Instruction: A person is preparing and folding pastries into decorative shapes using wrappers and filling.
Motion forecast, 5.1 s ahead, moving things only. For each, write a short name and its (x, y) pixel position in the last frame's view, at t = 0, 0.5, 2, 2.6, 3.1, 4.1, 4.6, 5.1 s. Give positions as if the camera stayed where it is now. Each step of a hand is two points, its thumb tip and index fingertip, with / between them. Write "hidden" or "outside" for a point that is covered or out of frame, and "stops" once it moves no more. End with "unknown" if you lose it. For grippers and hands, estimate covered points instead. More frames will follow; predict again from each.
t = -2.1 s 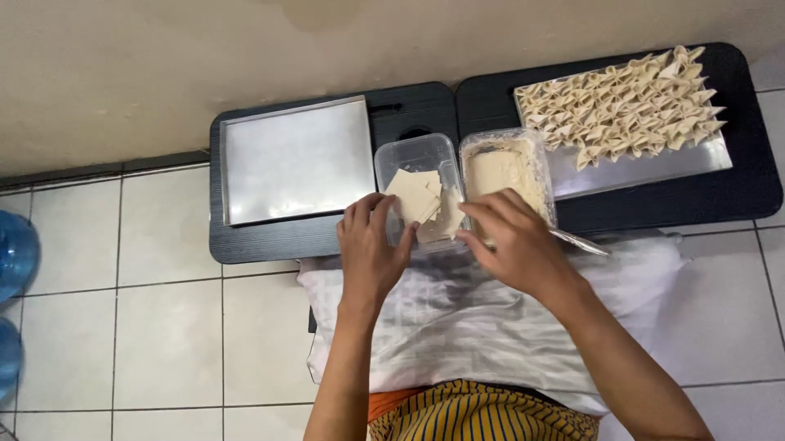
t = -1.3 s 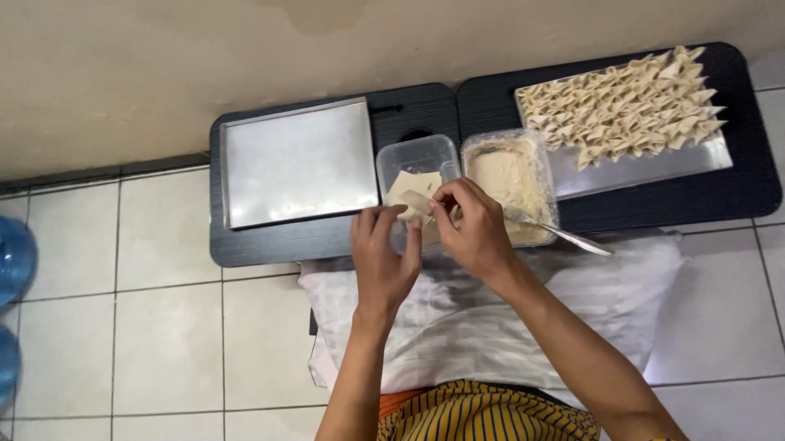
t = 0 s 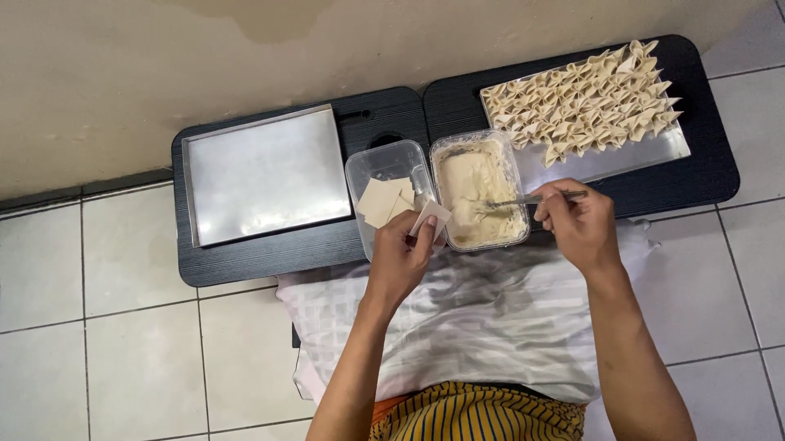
metal fork: (525, 201) (534, 196) (532, 209) (534, 202) (544, 197) (572, 191) (540, 205) (527, 205)
left hand: (430, 218)/(438, 242) (429, 218)/(440, 239) (427, 216)/(438, 239) (430, 218)/(440, 237) (430, 216)/(442, 237) (430, 217)/(438, 230) (423, 217)/(437, 223) (425, 217)/(440, 221)
right hand: (549, 193)/(536, 199) (554, 181)/(539, 194) (566, 190)/(540, 200) (552, 192)/(538, 196) (574, 184)/(554, 192) (613, 180)/(594, 185) (560, 193)/(551, 206) (539, 200)/(535, 206)

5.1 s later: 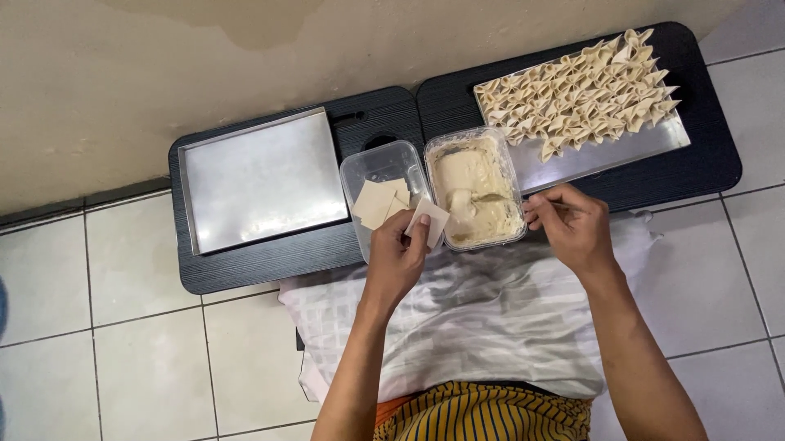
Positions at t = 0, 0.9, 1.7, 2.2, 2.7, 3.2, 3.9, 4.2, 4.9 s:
square pastry wrapper: (429, 219) (434, 222) (447, 225) (448, 230) (433, 227) (420, 220) (415, 220) (419, 218) (411, 223)
metal fork: (522, 202) (561, 191) (600, 177) (556, 204) (542, 221) (529, 257) stops
left hand: (419, 217)/(434, 221) (424, 220)/(436, 221) (433, 222)/(446, 236) (432, 229)/(445, 250) (419, 229)/(437, 246) (413, 239)/(427, 253) (400, 233)/(426, 232) (407, 238)/(427, 235) (403, 246)/(418, 239)
right hand: (535, 197)/(531, 203) (588, 180)/(570, 185) (630, 161)/(617, 163) (584, 190)/(568, 192) (565, 225)/(553, 217) (537, 273)/(531, 261) (539, 269)/(524, 254) (540, 268)/(525, 244) (540, 281)/(525, 271)

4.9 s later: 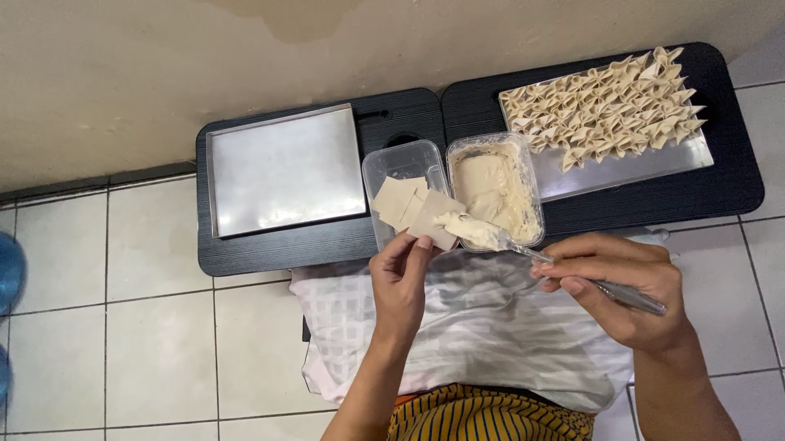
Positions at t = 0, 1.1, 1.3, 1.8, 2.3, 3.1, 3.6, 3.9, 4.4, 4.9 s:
square pastry wrapper: (435, 219) (436, 227) (439, 223) (439, 223) (444, 223) (446, 221) (438, 226) (438, 225) (440, 221) (449, 227)
left hand: (426, 241)/(442, 236) (420, 236)/(444, 247) (428, 236)/(445, 236) (424, 235)/(434, 262) (425, 232)/(443, 231) (427, 232)/(450, 238) (417, 236)/(438, 255) (430, 239)/(446, 255) (432, 244)/(455, 243) (432, 237)/(441, 264)
right hand: (565, 284)/(551, 274) (558, 278)/(547, 264) (556, 278)/(542, 254) (562, 281)/(546, 261) (553, 286)/(544, 272) (561, 275)/(546, 252) (570, 273)/(553, 261) (554, 280)/(543, 266) (561, 279)/(550, 262) (571, 291)/(549, 259)

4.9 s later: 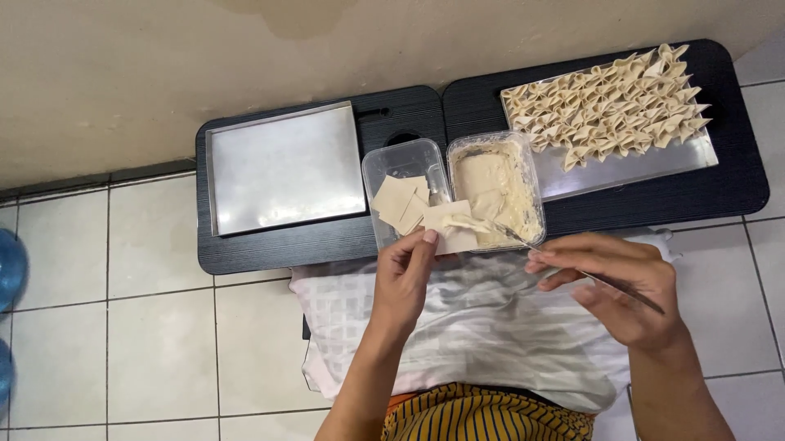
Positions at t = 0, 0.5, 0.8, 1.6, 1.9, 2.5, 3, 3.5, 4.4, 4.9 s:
square pastry wrapper: (449, 227) (439, 224) (444, 224) (440, 227) (443, 231) (442, 225) (429, 223) (442, 228) stops
left hand: (432, 236)/(440, 263) (421, 240)/(446, 250) (427, 238)/(443, 262) (429, 246)/(449, 246) (420, 238)/(427, 273) (425, 240)/(443, 256) (414, 240)/(427, 262) (426, 239)/(447, 248) (427, 244)/(444, 251) (425, 249)/(443, 254)
right hand: (570, 291)/(549, 259) (569, 283)/(547, 257) (565, 284)/(547, 260) (556, 279)/(550, 260) (574, 281)/(553, 265) (556, 283)/(545, 262) (556, 280)/(546, 262) (560, 280)/(551, 266) (562, 285)/(551, 268) (561, 288)/(546, 265)

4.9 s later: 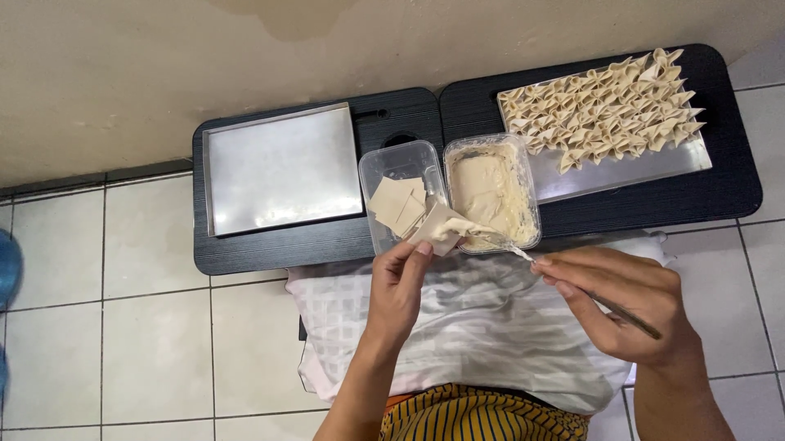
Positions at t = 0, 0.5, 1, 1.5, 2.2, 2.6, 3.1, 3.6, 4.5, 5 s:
square pastry wrapper: (440, 228) (445, 235) (445, 230) (438, 225) (440, 228) (443, 228) (440, 221) (432, 217) (435, 224) (459, 231)
metal fork: (552, 272) (560, 261) (556, 270) (561, 267) (563, 266) (564, 263) (560, 270) (596, 228) (499, 198) (499, 198)
left hand: (425, 249)/(442, 254) (426, 245)/(443, 255) (431, 241)/(439, 271) (423, 243)/(449, 251) (423, 237)/(447, 242) (427, 235)/(452, 237) (430, 229)/(435, 253) (420, 227)/(444, 226) (418, 232)/(436, 247) (438, 240)/(459, 236)
right hand: (561, 288)/(546, 266) (576, 289)/(558, 270) (561, 295)/(552, 278) (564, 285)/(555, 269) (569, 291)/(559, 275) (564, 287)/(555, 268) (558, 298)/(554, 281) (608, 245)/(600, 226) (545, 307)/(528, 237) (484, 248)/(480, 242)

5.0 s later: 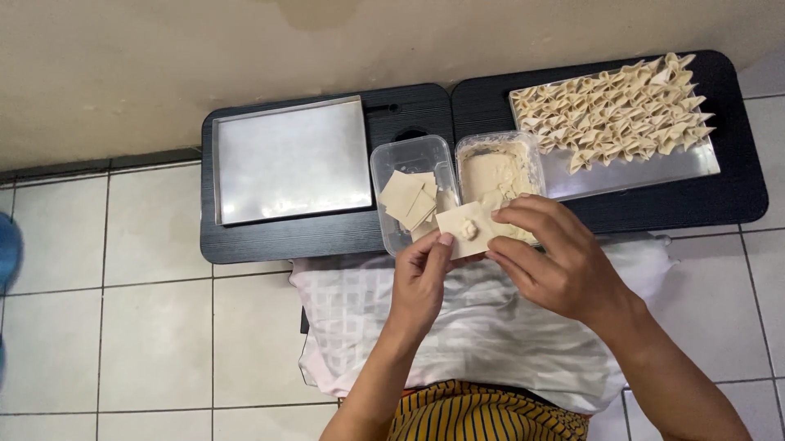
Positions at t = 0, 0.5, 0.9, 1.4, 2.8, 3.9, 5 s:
square pastry wrapper: (467, 229) (466, 230) (469, 236) (467, 242) (467, 252) (476, 253) (476, 266)
left hand: (446, 237)/(467, 234) (451, 250)/(470, 231) (480, 254)/(477, 229) (478, 256)/(469, 237) (478, 260)/(476, 256) (462, 257)/(474, 253) (478, 273)/(475, 265)
right hand: (492, 247)/(489, 240) (486, 245)/(486, 243) (493, 247)/(494, 245) (490, 254)/(490, 256) (492, 249)/(493, 253) (494, 248)/(497, 230) (493, 262)/(488, 255)

